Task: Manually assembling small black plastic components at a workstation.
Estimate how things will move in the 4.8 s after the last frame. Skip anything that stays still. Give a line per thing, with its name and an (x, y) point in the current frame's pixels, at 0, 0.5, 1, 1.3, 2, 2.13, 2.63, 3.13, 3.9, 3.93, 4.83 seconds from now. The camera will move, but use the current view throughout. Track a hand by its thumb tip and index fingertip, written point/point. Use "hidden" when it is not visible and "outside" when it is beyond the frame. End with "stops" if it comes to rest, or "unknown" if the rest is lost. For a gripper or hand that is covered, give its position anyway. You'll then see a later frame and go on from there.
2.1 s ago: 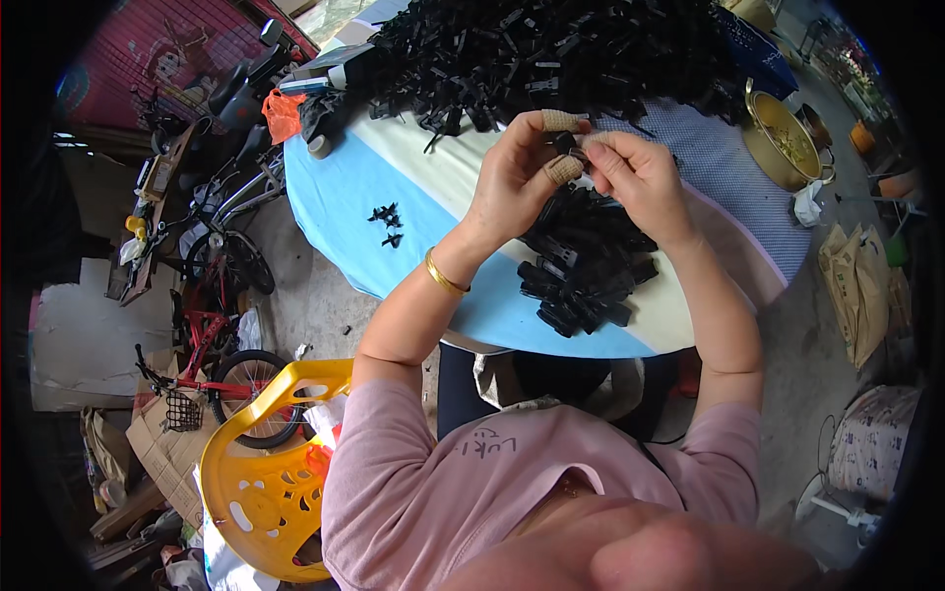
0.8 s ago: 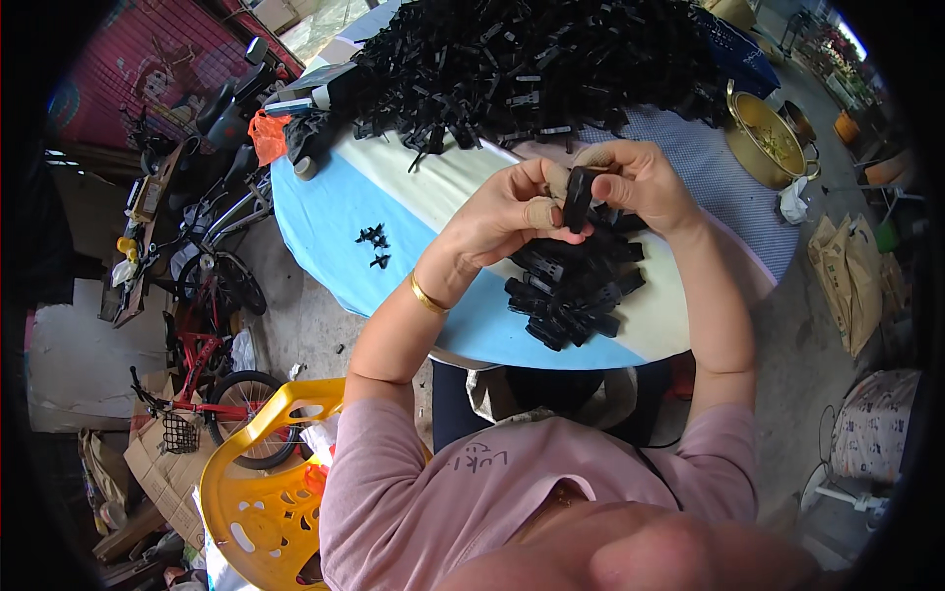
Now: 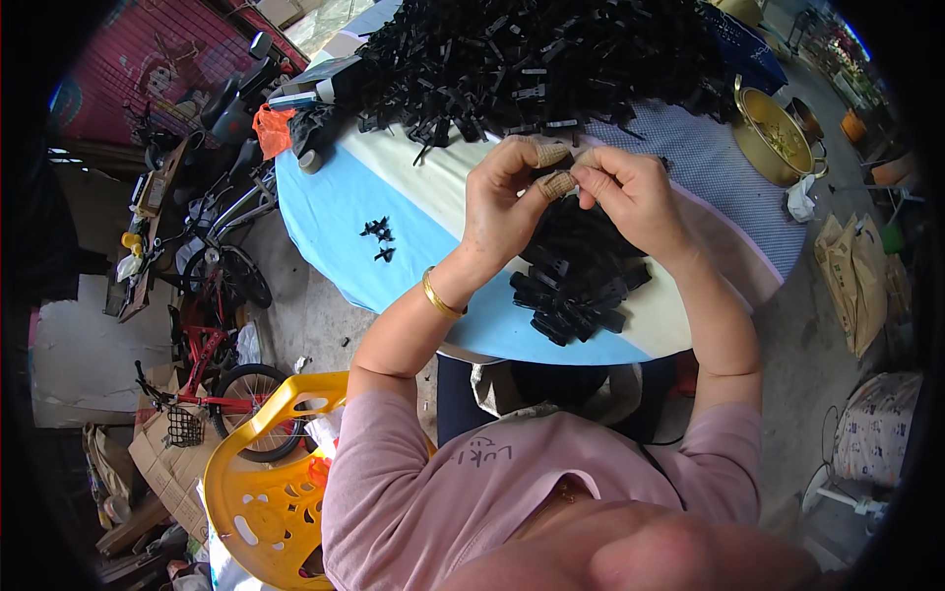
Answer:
small metal hand tool: (634, 132) (645, 118) (602, 137) hidden hidden hidden (596, 160) hidden hidden hidden (637, 52)
black plastic clip: hidden hidden (569, 136) (544, 134) (554, 156) (558, 155) (544, 143) (563, 161) (553, 157) (553, 153) hidden
left hand: (567, 180)/(558, 154) (599, 223)/(596, 186) (545, 145)/(553, 122) (529, 147)/(546, 113) (568, 175)/(556, 150) (562, 174)/(552, 153) (525, 134)/(541, 113) (576, 186)/(572, 140) (562, 173)/(560, 140) (563, 172)/(561, 136) (586, 235)/(604, 204)
right hand: (578, 170)/(576, 178) (629, 126)/(632, 120) (598, 146)/(595, 135) (559, 176)/(560, 162) (575, 161)/(570, 167) (573, 163)/(568, 172) (579, 173)/(580, 153) (577, 161)/(577, 160) (576, 157)/(566, 163) (578, 154)/(567, 161) (639, 57)/(644, 55)

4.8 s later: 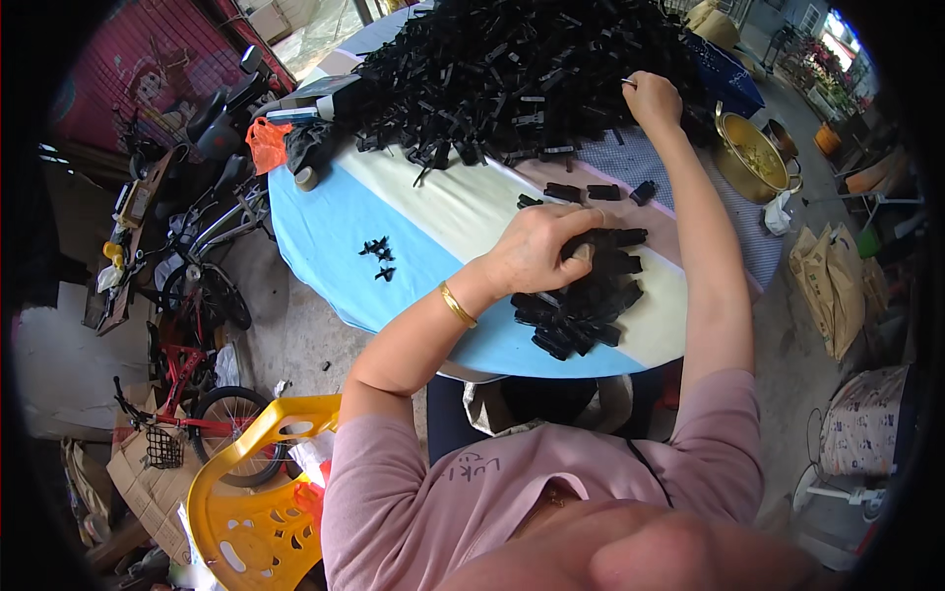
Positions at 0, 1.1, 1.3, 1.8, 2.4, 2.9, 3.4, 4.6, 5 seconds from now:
small metal hand tool: (626, 81) (574, 176) (563, 177) (578, 176) (595, 174) (603, 172) (567, 180) (582, 149) (570, 176)
black plastic clip: hidden (550, 169) (546, 170) (553, 173) (558, 178) (577, 200) (559, 174) hidden hidden
black plastic clip: hidden hidden hidden hidden hidden hidden hidden (560, 164) (530, 151)
left hand: (585, 253)/(602, 224) (569, 193)/(551, 143) (566, 191)/(556, 152) (566, 188)/(559, 158) (570, 200)/(549, 142) (567, 214)/(570, 179) (562, 191)/(556, 171) (551, 172)/(555, 172) (530, 159)/(532, 121)
right hand: (628, 86)/(632, 84) (578, 174)/(574, 180) (574, 174)/(561, 179) (573, 180)/(563, 181) (567, 185)/(566, 172) (589, 186)/(582, 171) (580, 180)/(572, 180) (571, 156)/(570, 152) (555, 186)/(555, 177)

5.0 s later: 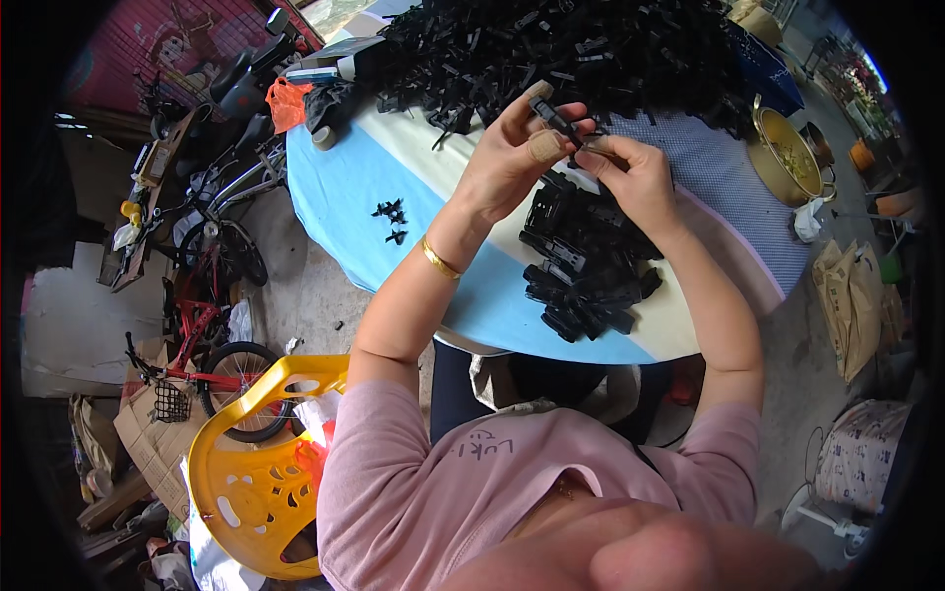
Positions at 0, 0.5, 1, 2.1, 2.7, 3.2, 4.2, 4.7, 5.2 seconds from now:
small metal hand tool: (596, 151) (600, 140) hidden (622, 160) (591, 152) hidden hidden (582, 154) hidden
black plastic clip: (555, 121) (566, 132) (581, 145) (569, 146) (575, 149) (572, 155) hidden hidden hidden
left hand: (553, 128)/(560, 90) (581, 154)/(554, 101) (585, 162)/(581, 127) (555, 131)/(577, 111) (593, 175)/(588, 136) (588, 168)/(578, 140) (554, 143)/(579, 115) (589, 174)/(576, 138) (587, 171)/(580, 144)
right hand: (580, 160)/(581, 151) (615, 143)/(603, 144) (599, 157)/(591, 164) (600, 172)/(606, 156) (605, 156)/(594, 161) (592, 156)/(579, 158) (579, 187)/(587, 175) (603, 156)/(589, 154) (595, 164)/(582, 168)

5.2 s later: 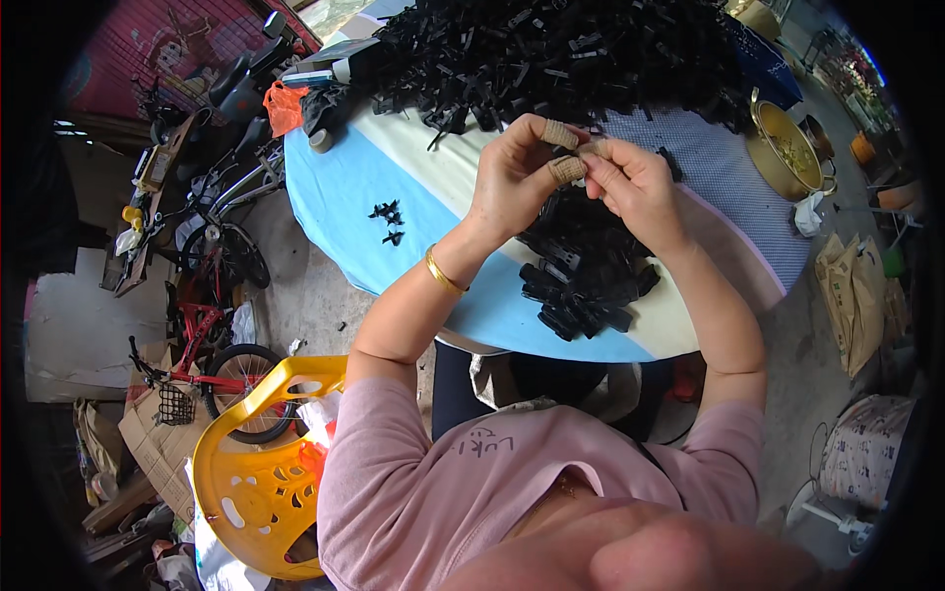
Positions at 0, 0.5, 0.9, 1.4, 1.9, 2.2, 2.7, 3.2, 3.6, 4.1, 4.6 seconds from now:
small metal hand tool: hidden hidden hidden hidden (578, 157) (619, 135) (660, 114) (644, 114) (632, 115) (611, 116) hidden
black plastic clip: (567, 151) (574, 158) (609, 170) (590, 187) (575, 148) (577, 151) hidden hidden hidden hidden hidden
left hand: (580, 168)/(573, 142) (591, 176)/(569, 109) (572, 189)/(584, 145) (586, 204)/(581, 188) (578, 166)/(571, 136) (575, 166)/(571, 143) (605, 226)/(610, 189) (601, 193)/(599, 178) (582, 169)/(580, 151) (578, 168)/(564, 104) (584, 171)/(572, 104)
right hand: (588, 161)/(576, 165) (586, 166)/(587, 149) (627, 159)/(617, 150) (602, 198)/(588, 181) (594, 160)/(589, 161) (594, 162)/(590, 168) (658, 117)/(662, 112) (655, 119)/(644, 110) (649, 113)/(646, 109) (621, 121)/(614, 112) (586, 144)/(578, 140)

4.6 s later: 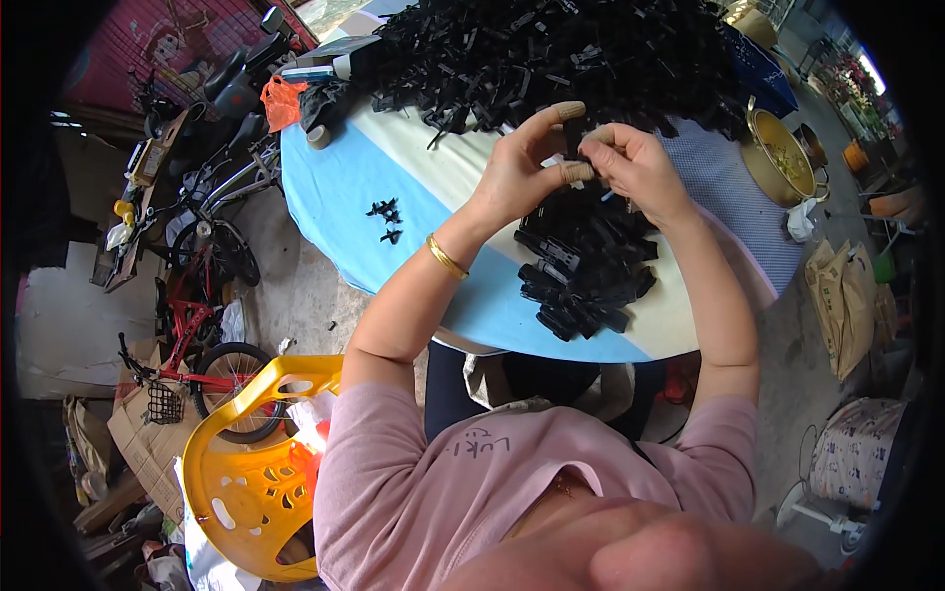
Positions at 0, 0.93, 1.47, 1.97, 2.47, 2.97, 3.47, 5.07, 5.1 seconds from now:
small metal hand tool: hidden hidden (614, 148) (590, 145) (602, 136) (614, 128) (578, 141) (602, 131) (598, 134)
black plastic clip: (573, 139) (570, 143) (549, 131) (576, 148) (569, 146) (572, 162) hidden hidden hidden
left hand: (586, 174)/(576, 108) (573, 156)/(566, 132) (544, 123)/(551, 110) (589, 171)/(584, 129) (586, 164)/(576, 132) (585, 190)/(582, 147) (562, 145)/(561, 141) (578, 171)/(568, 150) (577, 167)/(566, 143)
right hand: (588, 148)/(581, 143) (588, 152)/(578, 157) (590, 157)/(593, 145) (592, 145)/(590, 147) (588, 154)/(578, 155) (608, 137)/(605, 133) (575, 146)/(584, 139) (609, 139)/(597, 132) (609, 141)/(596, 135)

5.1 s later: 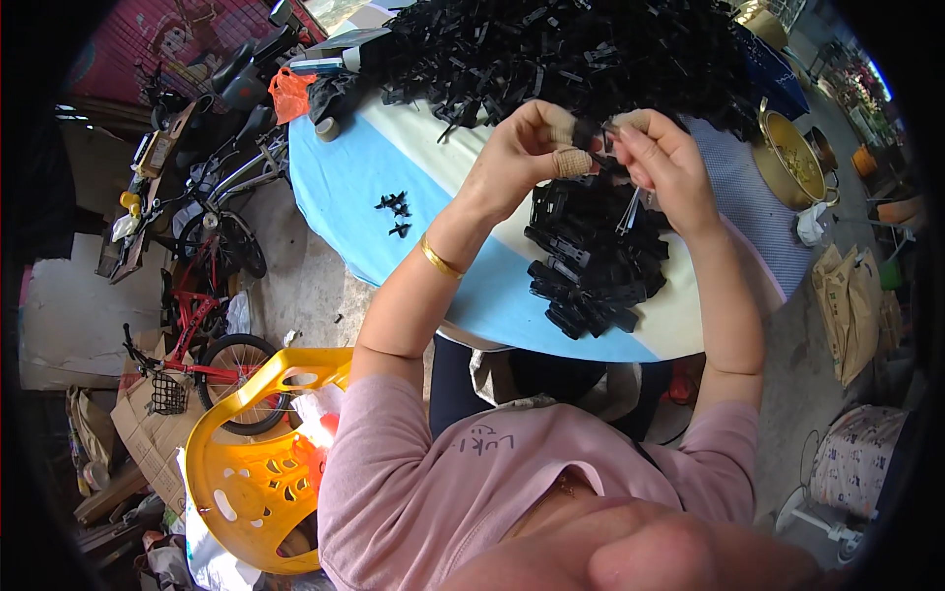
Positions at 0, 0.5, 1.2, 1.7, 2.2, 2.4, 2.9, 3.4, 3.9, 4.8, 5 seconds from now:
small metal hand tool: (610, 130) (617, 136) (628, 145) (594, 148) (615, 137) (623, 133) (642, 123) (615, 132) (585, 143) (629, 147) (631, 146)
black plastic clip: (586, 136) (582, 136) (581, 139) (579, 137) (575, 151) (568, 132) (517, 213) (517, 213) hidden hidden hidden
black plastic clip: hidden hidden hidden hidden hidden hidden hidden (582, 164) (578, 134) (574, 137) (598, 152)
left hand: (588, 163)/(577, 139) (580, 154)/(575, 123) (564, 125)/(576, 104) (595, 161)/(586, 125) (588, 162)/(580, 134) (584, 156)/(572, 119) (565, 129)/(562, 110) (571, 153)/(604, 144) (585, 155)/(576, 118) (564, 126)/(582, 107) (597, 162)/(607, 128)
right hand: (621, 138)/(607, 131) (603, 148)/(593, 152) (603, 158)/(611, 141) (608, 142)/(595, 145) (594, 148)/(584, 154) (597, 149)/(594, 145) (627, 140)/(628, 123) (613, 164)/(614, 158) (602, 146)/(589, 144) (610, 157)/(613, 143) (604, 157)/(614, 146)

